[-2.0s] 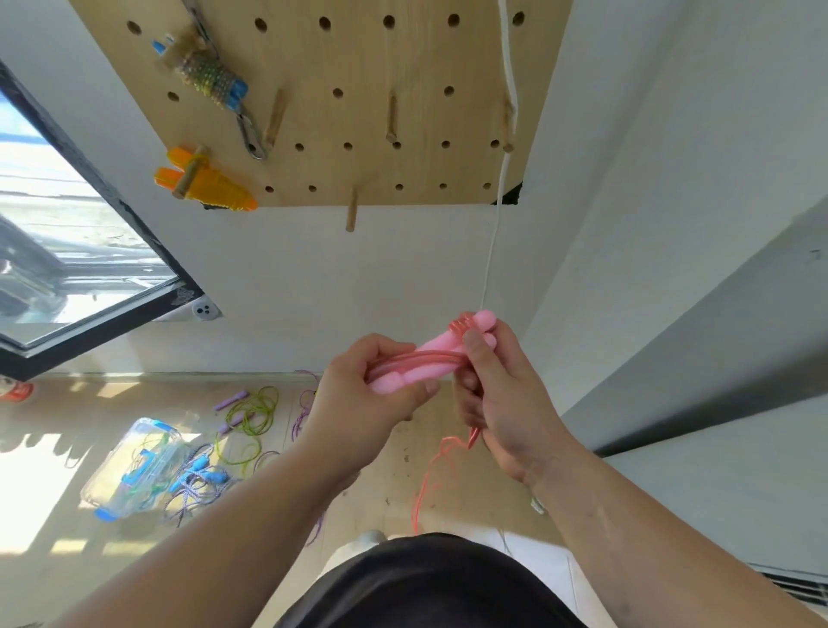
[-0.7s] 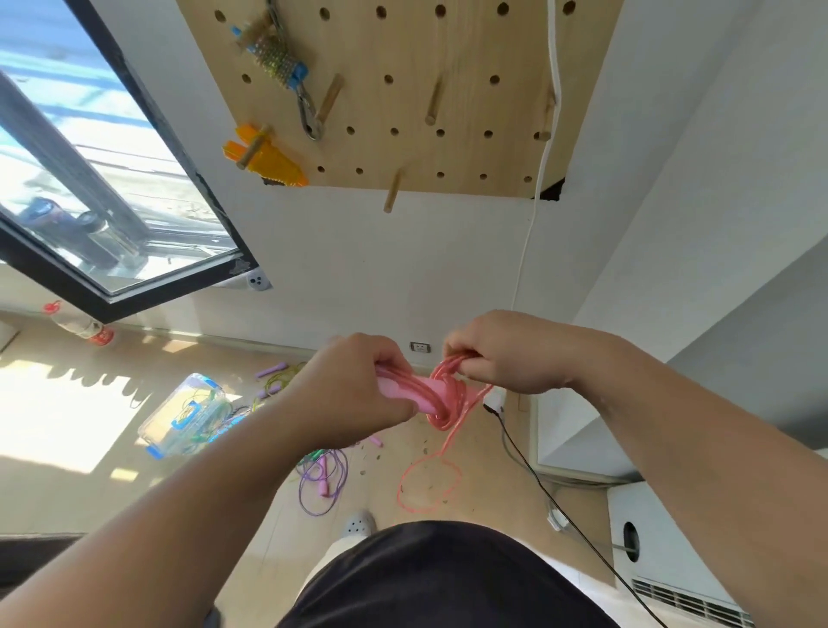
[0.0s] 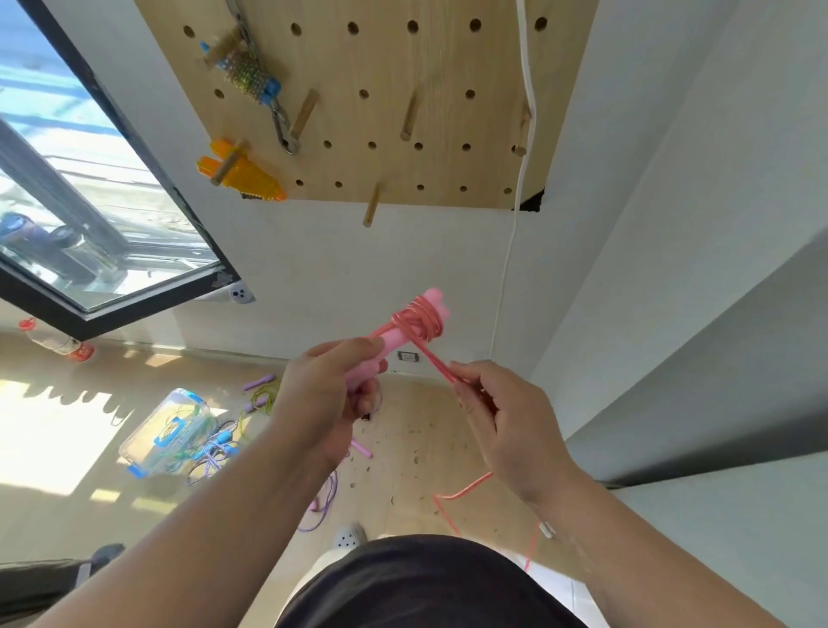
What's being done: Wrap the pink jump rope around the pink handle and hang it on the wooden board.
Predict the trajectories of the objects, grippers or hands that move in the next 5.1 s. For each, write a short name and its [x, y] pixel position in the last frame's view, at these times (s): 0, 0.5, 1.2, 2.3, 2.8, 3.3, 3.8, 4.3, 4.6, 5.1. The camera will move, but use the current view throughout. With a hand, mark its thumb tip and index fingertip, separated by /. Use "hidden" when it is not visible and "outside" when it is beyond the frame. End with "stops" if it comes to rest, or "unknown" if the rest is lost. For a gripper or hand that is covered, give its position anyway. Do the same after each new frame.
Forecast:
pink jump rope: [406, 328] [379, 327] [438, 409] [389, 313] [429, 323] [423, 402] [429, 333] [478, 403] [436, 412] [419, 335]
left hand: [378, 348]/[379, 354] [369, 341]/[355, 335] [398, 412]/[397, 408] [364, 330]/[358, 333] [400, 345]/[414, 348] [421, 402]/[407, 390] [405, 344]/[412, 353] [442, 402]/[432, 407] [422, 405]/[400, 400] [393, 344]/[400, 349]
right hand: [457, 381]/[444, 371] [441, 381]/[441, 382] [455, 396]/[456, 410] [443, 364]/[458, 391] [452, 368]/[435, 391] [417, 371]/[425, 378] [458, 373]/[450, 377] [477, 385]/[488, 403] [435, 368]/[457, 382] [459, 377]/[441, 359]

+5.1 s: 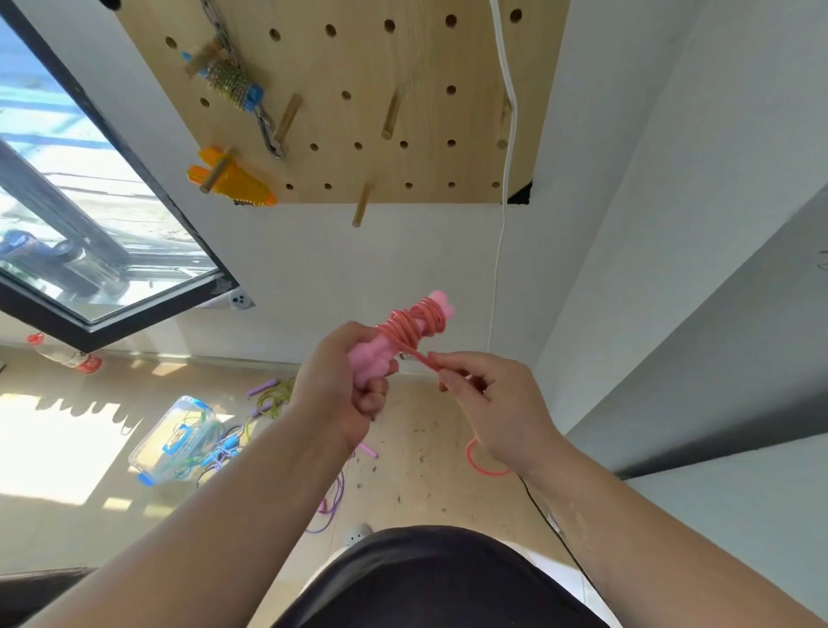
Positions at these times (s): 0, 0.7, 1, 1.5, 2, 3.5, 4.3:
pink jump rope: [405, 330] [455, 415] [443, 402] [414, 332] [428, 310] [408, 367] [378, 413]
left hand: [379, 341]/[387, 345] [417, 404]/[400, 401] [423, 396]/[400, 393] [381, 339]/[381, 343] [400, 323]/[409, 333] [440, 384]/[421, 388] [393, 344]/[398, 388]
right hand: [446, 371]/[427, 354] [460, 401]/[457, 407] [428, 361]/[432, 368] [409, 373]/[395, 328] [441, 351]/[440, 341] [432, 388]/[425, 378] [431, 387]/[428, 408]

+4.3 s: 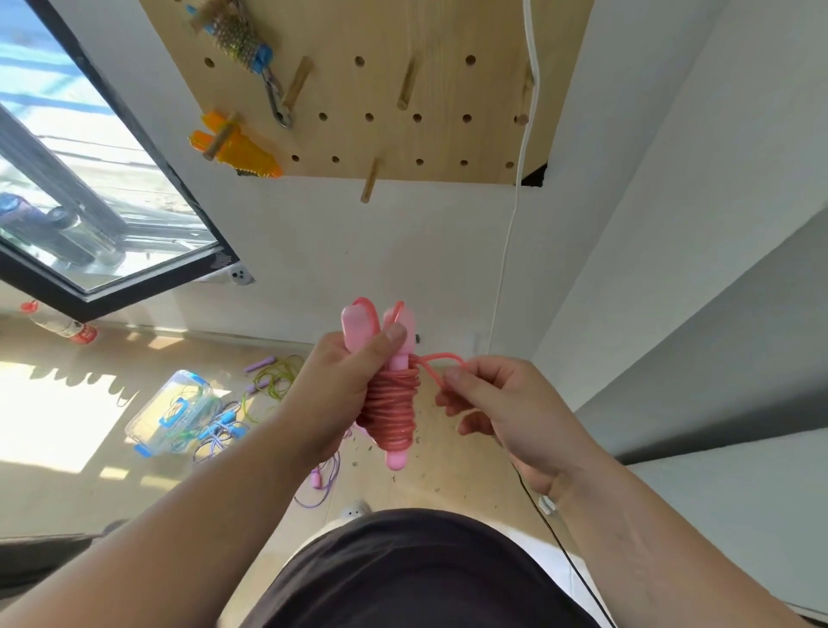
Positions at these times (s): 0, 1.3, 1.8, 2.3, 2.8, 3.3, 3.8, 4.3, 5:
pink jump rope: [389, 391] [206, 367] [172, 371] [150, 370] [203, 329] [196, 352] [194, 360] [208, 333] [234, 258]
left hand: [409, 321]/[411, 366] [232, 335]/[247, 343] [202, 333]/[218, 340] [170, 336]/[208, 344] [184, 329]/[210, 326] [207, 281]/[214, 322] [212, 284]/[213, 319] [192, 264]/[242, 284] [243, 238]/[245, 233]
right hand: [444, 367]/[438, 388] [233, 319]/[236, 323] [219, 325]/[214, 319] [202, 314]/[190, 312] [242, 306]/[230, 320] [224, 296]/[223, 314] [193, 331]/[204, 340] [237, 318]/[238, 327] [253, 230]/[245, 235]

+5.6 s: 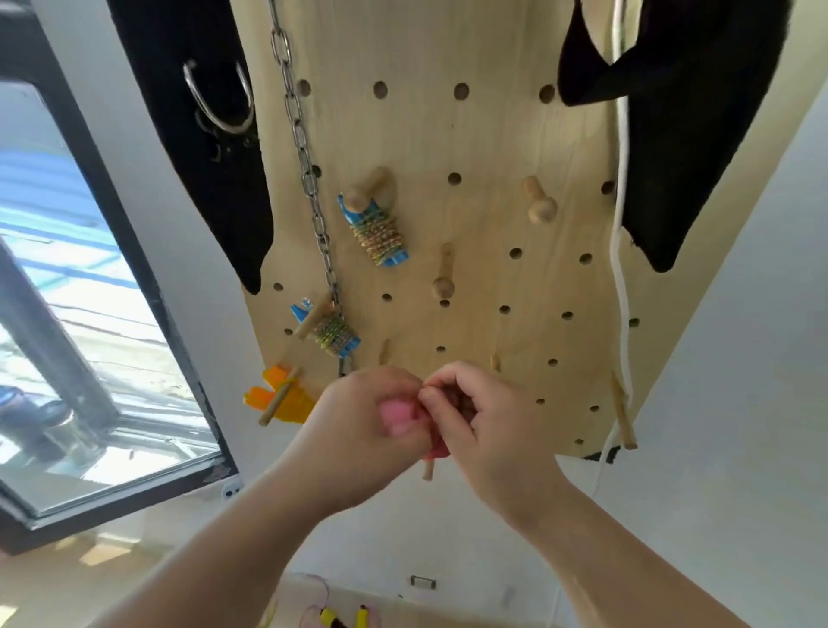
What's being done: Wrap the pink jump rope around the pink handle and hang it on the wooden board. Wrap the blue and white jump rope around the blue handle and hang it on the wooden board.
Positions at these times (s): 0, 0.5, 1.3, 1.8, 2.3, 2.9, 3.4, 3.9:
pink jump rope: [409, 418] [436, 380] [441, 323] [436, 318] [440, 312] [446, 302] [444, 293] [444, 293]
left hand: [429, 428]/[441, 427] [414, 347]/[431, 350] [418, 283]/[430, 287] [413, 279]/[423, 282] [421, 273]/[433, 274] [423, 290]/[417, 272] [409, 294]/[400, 266] [190, 595]/[183, 583]
right hand: [425, 389]/[425, 404] [441, 347]/[446, 357] [453, 277]/[444, 270] [450, 272]/[442, 274] [456, 264]/[452, 267] [457, 264]/[457, 266] [472, 270]/[476, 281] [317, 536]/[322, 555]

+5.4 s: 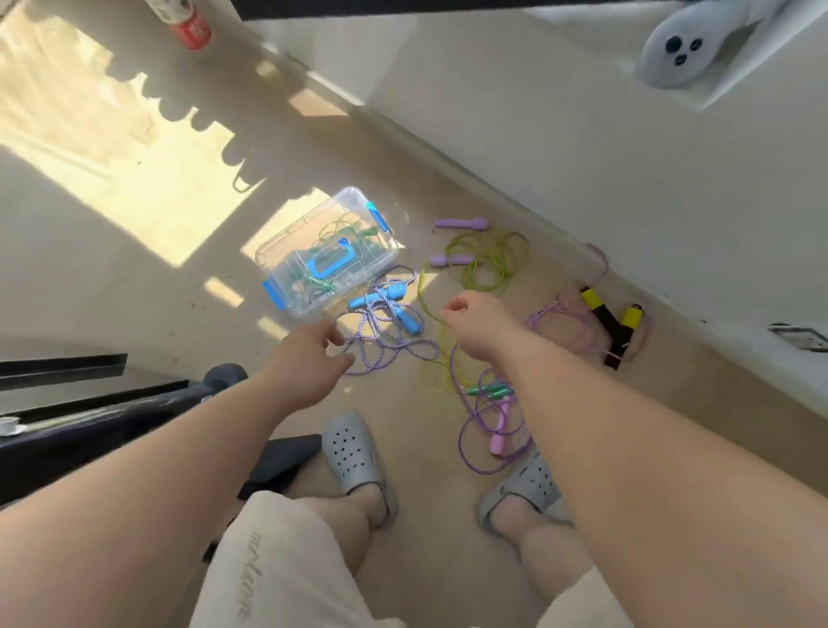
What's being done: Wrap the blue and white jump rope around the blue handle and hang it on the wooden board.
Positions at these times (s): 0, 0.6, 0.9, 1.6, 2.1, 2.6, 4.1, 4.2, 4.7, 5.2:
blue and white jump rope with blue handles: [386, 317] [393, 312] [394, 318] [429, 343] [821, 476] hidden hidden hidden hidden hidden
left hand: [350, 353]/[340, 345] [391, 320]/[399, 300] [391, 314]/[390, 307] [445, 379]/[451, 350] unknown
right hand: [448, 313]/[444, 322] [403, 326]/[403, 320] [401, 345]/[403, 337] [457, 363]/[490, 357] unknown

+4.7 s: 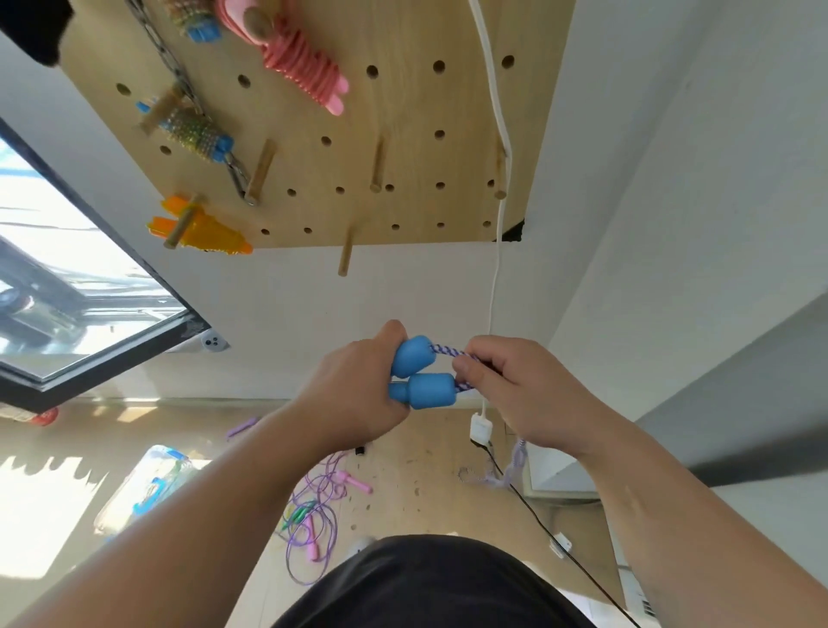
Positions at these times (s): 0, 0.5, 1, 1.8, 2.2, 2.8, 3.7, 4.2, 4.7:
blue and white jump rope with blue handles: [422, 375] [359, 338] [341, 349] [318, 307] [318, 311] [391, 376] [419, 376] [426, 454] [394, 338]
left hand: [399, 391]/[398, 356] [390, 335]/[379, 319] [377, 322]/[368, 315] [344, 283]/[333, 270] [324, 294]/[337, 292] [354, 373]/[371, 351] [389, 408]/[388, 390] [379, 467]/[390, 452] [378, 384]/[368, 368]
right hand: [457, 355]/[482, 387] [410, 363]/[419, 411] [378, 372]/[397, 402] [335, 367]/[359, 340] [361, 363]/[373, 348] [408, 396]/[408, 375] [462, 384]/[467, 390] [461, 376]/[459, 385] [451, 363]/[457, 370]

